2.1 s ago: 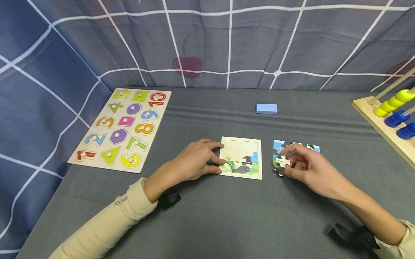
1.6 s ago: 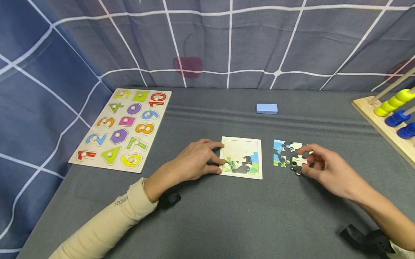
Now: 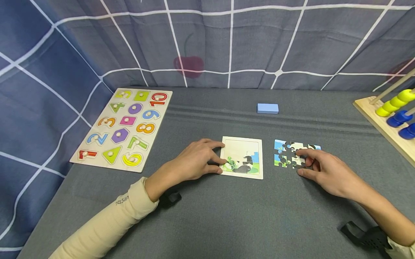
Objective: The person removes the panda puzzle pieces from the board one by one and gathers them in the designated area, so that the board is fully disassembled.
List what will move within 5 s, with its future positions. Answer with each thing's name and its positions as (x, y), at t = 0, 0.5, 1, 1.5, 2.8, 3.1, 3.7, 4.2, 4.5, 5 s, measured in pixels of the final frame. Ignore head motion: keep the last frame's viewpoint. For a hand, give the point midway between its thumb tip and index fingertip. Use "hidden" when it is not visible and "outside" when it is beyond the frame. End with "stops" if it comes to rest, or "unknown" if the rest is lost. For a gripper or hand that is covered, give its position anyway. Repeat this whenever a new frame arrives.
blue and black edge puzzle piece: (252, 158) (252, 158) (252, 158) (251, 159) (251, 158) (251, 157) (251, 155) (264, 155) (282, 159) (313, 162)
right hand: (297, 164) (291, 162) (260, 161) (247, 161) (248, 162) (248, 160) (250, 158) (263, 157) (279, 159) (310, 162)

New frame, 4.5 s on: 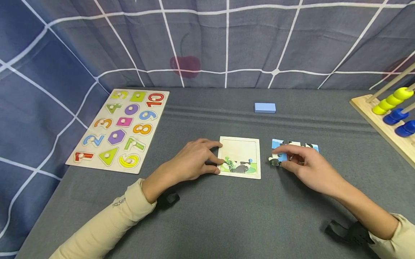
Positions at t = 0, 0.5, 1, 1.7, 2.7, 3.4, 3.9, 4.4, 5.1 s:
blue and black edge puzzle piece: (279, 158) (310, 162) (316, 164) (314, 164) hidden (315, 164) stops
right hand: (276, 159) (308, 161) (316, 164) (313, 164) (277, 165) (228, 167) (226, 168) (226, 167) (228, 162)

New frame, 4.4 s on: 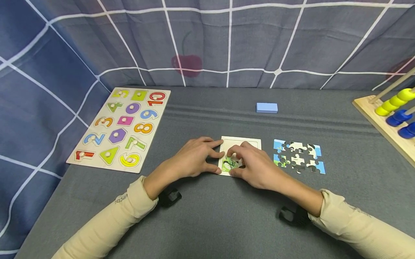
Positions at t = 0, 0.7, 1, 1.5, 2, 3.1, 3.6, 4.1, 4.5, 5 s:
green leafy corner puzzle piece: (228, 164) (228, 164) (227, 164) (240, 167) (269, 174) (281, 177) (280, 177) stops
right hand: (228, 167) (229, 162) (229, 162) (242, 165) (271, 173) (280, 177) (279, 178) (280, 180) (279, 179) (260, 174)

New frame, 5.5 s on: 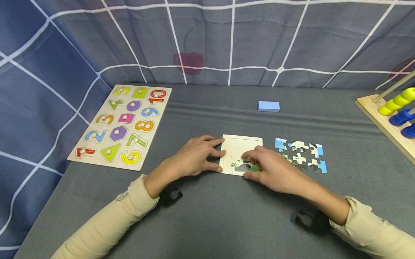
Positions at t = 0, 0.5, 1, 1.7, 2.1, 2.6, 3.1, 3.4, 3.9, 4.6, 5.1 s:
panda body edge puzzle piece: (242, 167) (241, 166) (242, 166) (241, 166) (242, 164) (257, 168) (278, 176) (289, 177) (301, 179) stops
right hand: (242, 170) (242, 170) (243, 170) (244, 168) (245, 167) (261, 172) (282, 177) (293, 179) (307, 180) (302, 181) (302, 181)

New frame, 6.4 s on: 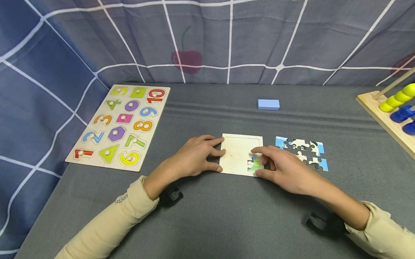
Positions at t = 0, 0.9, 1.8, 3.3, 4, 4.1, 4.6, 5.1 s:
green corner puzzle piece with blue tab: (255, 165) (255, 165) (256, 164) (326, 184) stops
right hand: (252, 165) (253, 164) (256, 163) (328, 180) (321, 180) (321, 180) (320, 181) (322, 175)

